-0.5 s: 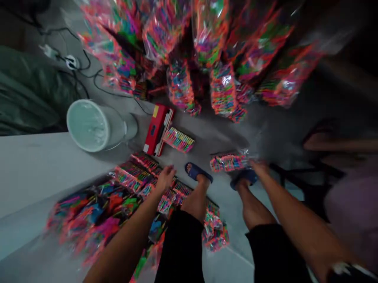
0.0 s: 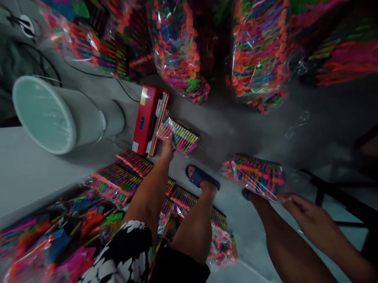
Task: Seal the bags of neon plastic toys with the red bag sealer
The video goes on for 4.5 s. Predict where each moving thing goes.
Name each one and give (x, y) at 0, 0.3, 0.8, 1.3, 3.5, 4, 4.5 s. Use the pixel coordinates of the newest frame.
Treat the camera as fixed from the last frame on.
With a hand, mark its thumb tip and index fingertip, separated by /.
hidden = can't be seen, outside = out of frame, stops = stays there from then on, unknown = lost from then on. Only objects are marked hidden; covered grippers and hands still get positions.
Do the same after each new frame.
clear bag of neon toys, mostly pink, blue and orange: (255, 175) (287, 180) (271, 188) hidden (179, 143) (177, 141) (171, 144)
clear bag of neon toys with yellow-green stems: (180, 137) (202, 133) (233, 126) stops
left hand: (171, 133)/(172, 133) (199, 131)/(193, 126) (255, 267)/(238, 215) unknown
right hand: (282, 199)/(277, 199) (314, 220)/(305, 215) outside unknown

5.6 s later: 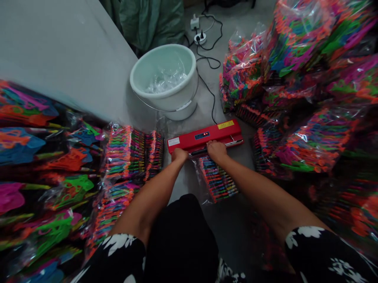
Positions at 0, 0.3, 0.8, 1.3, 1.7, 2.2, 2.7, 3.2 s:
clear bag of neon toys, mostly pink, blue and orange: (216, 178) (216, 178) (216, 178) (216, 178) (216, 178) (216, 178) (217, 176) (244, 178)
left hand: (188, 148)/(182, 149) (188, 155)/(183, 152) (189, 152)/(184, 152) (191, 151)/(188, 151) (191, 152)/(189, 152) (178, 82)/(178, 89) (184, 67)/(181, 72) (227, 181)/(218, 170)
right hand: (208, 144)/(211, 145) (208, 144)/(211, 146) (208, 144)/(211, 146) (209, 143)/(211, 145) (208, 143)/(211, 145) (212, 148)/(215, 147) (233, 178)/(231, 177) (252, 182)/(252, 182)

